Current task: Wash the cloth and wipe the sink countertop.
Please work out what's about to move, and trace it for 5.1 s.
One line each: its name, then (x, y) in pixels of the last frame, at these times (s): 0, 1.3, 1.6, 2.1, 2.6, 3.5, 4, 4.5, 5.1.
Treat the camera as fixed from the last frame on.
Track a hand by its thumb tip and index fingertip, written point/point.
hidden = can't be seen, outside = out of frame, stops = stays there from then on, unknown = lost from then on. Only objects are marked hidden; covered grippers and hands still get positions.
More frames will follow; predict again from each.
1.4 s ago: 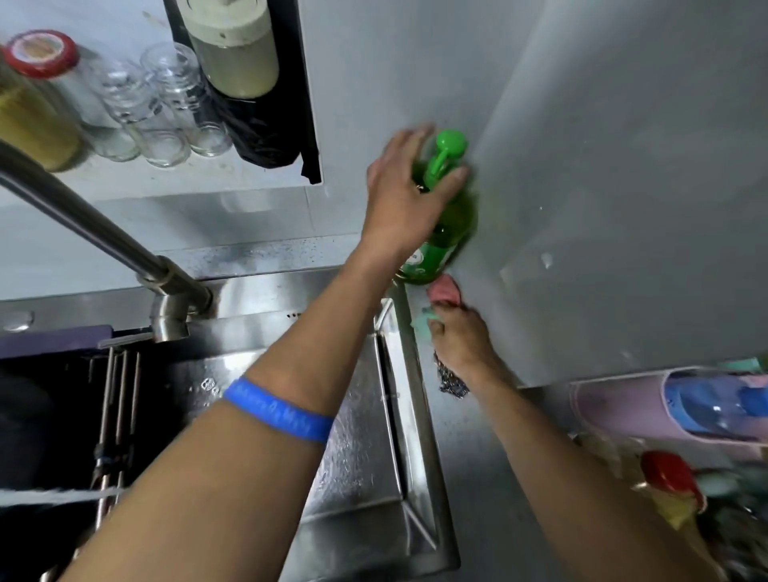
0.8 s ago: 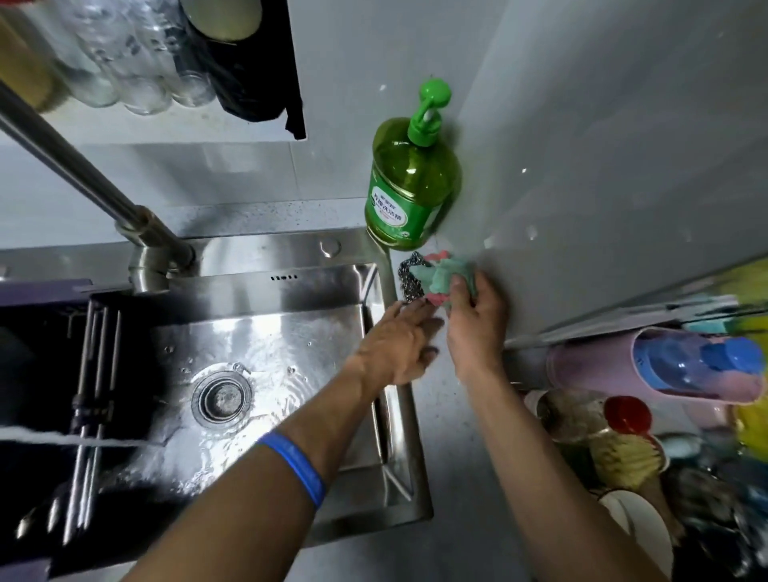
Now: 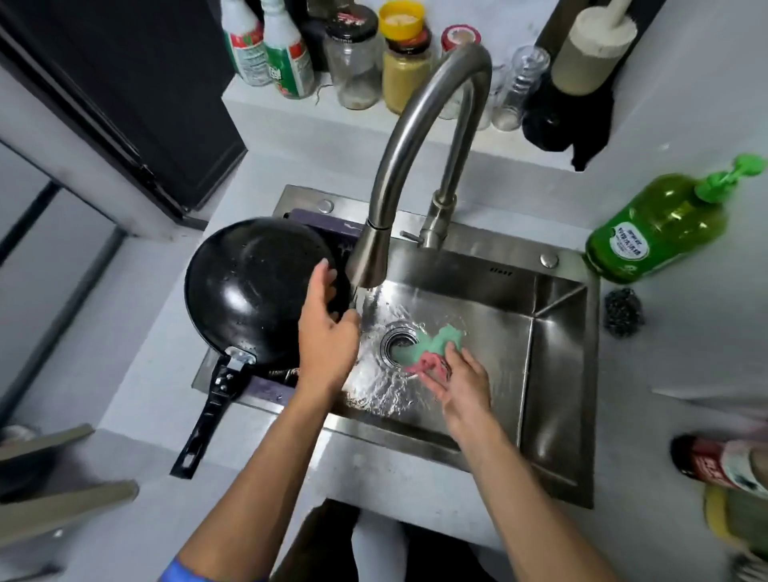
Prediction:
green and pink cloth: (432, 352) (452, 346) (444, 334) (460, 336) (450, 334) (432, 329) (452, 336) (471, 329) (435, 336)
steel pull-out faucet spray head: (370, 256) (471, 286) stops
curved steel faucet spout: (438, 96) (504, 158) stops
left hand: (354, 314)/(337, 266) (432, 342)/(440, 354) (438, 321)/(460, 335) (455, 319)/(466, 318) (451, 321)/(462, 317) (415, 314)/(441, 321) (439, 352)/(443, 347) (441, 335)/(457, 339) (440, 321)/(454, 338)
right hand: (444, 347)/(438, 343) (480, 322)/(471, 328) (452, 330)/(444, 329) (458, 319)/(441, 321) (440, 312)/(444, 315) (433, 320)/(427, 322) (472, 320)/(446, 341) (462, 326)/(459, 322) (448, 320)/(440, 328)

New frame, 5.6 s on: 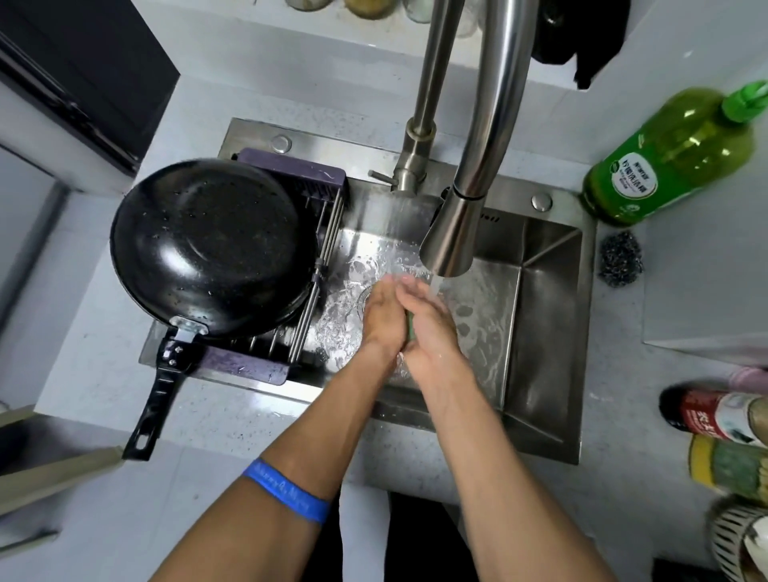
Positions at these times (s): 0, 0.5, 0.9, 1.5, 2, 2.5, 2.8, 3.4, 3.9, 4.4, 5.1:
green and pink cloth: (409, 324) (406, 335) (351, 326) (255, 358) (225, 420) (309, 480) (340, 506) (306, 418) (479, 444) (565, 436) (626, 391)
left hand: (382, 272)/(404, 281) (366, 299)/(391, 301) (358, 339)/(360, 328) (251, 369)/(255, 348) (187, 391)/(199, 376) (314, 497)/(318, 443) (317, 509)/(324, 490) (187, 454)/(201, 433) (360, 462)/(378, 454) (500, 463)/(508, 456) (583, 337)/(563, 333)
right hand: (394, 289)/(391, 285) (402, 296)/(393, 306) (367, 291)/(338, 301) (310, 356)/(293, 366) (289, 433)/(287, 447) (318, 469)/(309, 423) (351, 438)/(337, 427) (246, 421)/(270, 379) (422, 450)/(448, 411) (535, 473)/(544, 430) (686, 357)/(625, 352)

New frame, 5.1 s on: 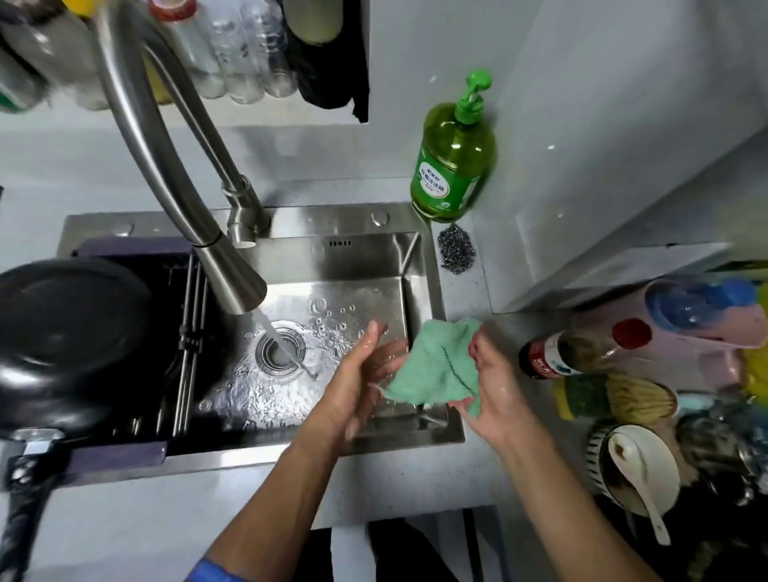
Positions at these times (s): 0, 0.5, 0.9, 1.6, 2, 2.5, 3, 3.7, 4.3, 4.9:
green and pink cloth: (437, 364) (455, 367) (469, 309) (448, 308) stops
steel pull-out faucet spray head: (230, 276) (230, 276) (230, 276) (226, 279) (208, 291) (320, 264) (375, 295) (262, 328) (252, 327) (231, 288)
curved steel faucet spout: (126, 78) (126, 78) (126, 78) (172, 75) (271, 60) stops
left hand: (391, 328)/(397, 328) (419, 330)/(408, 320) (435, 300)/(435, 287) (238, 436)/(244, 422) (163, 484)/(179, 465) (208, 472)/(191, 428) (209, 484)/(202, 433) (174, 478)/(193, 435) stops
right hand: (479, 319)/(432, 329) (488, 356)/(472, 352) (469, 356)/(470, 329) (177, 259)/(213, 252) (195, 283)/(184, 293) (299, 269)/(308, 260) (349, 284)/(370, 297) (254, 324)/(243, 329) (245, 323)/(232, 324) (220, 296)/(223, 274)

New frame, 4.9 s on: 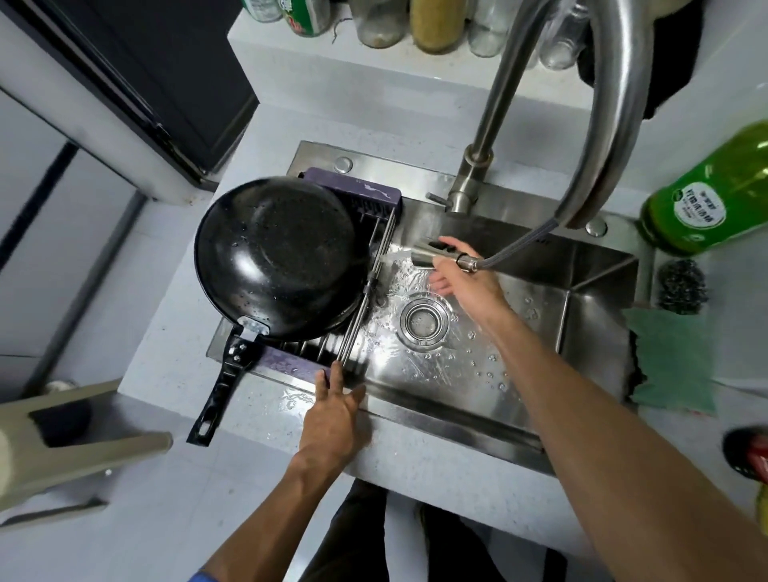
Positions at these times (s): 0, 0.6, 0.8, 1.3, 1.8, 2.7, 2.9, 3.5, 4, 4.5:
steel pull-out faucet spray head: (439, 256) (574, 291) (563, 335) (505, 354) (423, 318) (433, 276) (441, 279) (477, 298) (558, 324) (470, 343)
left hand: (346, 411)/(366, 379) (366, 419)/(366, 377) (372, 408)/(369, 374) (355, 414)/(365, 376) (349, 413)/(362, 377) (358, 402)/(362, 378) (354, 407)/(361, 380) (364, 403)/(364, 376) (364, 403)/(365, 373) (352, 421)/(360, 378)
right hand: (437, 262)/(440, 240) (566, 282)/(576, 295) (545, 308)/(567, 332) (488, 337)/(498, 360) (428, 316)/(422, 318) (438, 277)/(442, 257) (448, 281)/(451, 262) (474, 297)/(468, 290) (543, 314)/(552, 331) (459, 325)/(463, 346)

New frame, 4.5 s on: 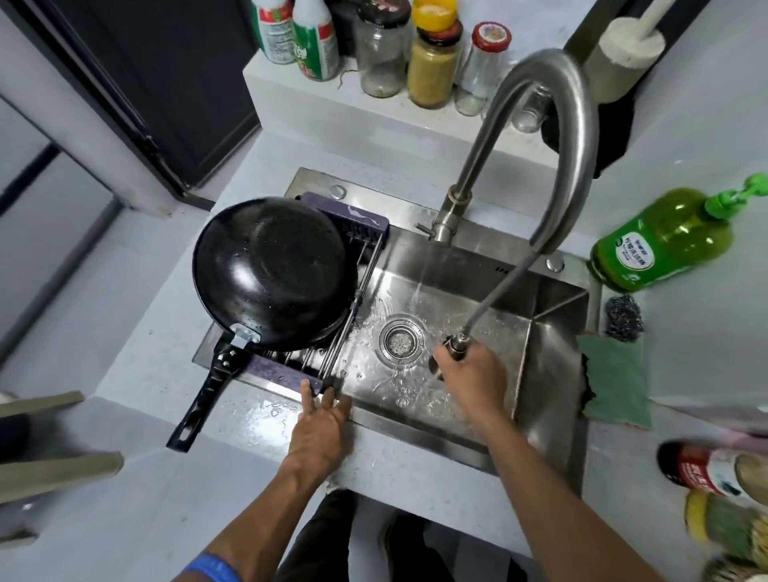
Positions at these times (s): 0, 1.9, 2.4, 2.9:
steel pull-out faucet spray head: (448, 356) (449, 271) stops
left hand: (332, 431)/(342, 390) (351, 439)/(339, 383) stops
right hand: (439, 339)/(442, 358) (417, 231)/(410, 231) (442, 216)/(444, 232) (455, 236)/(457, 226)

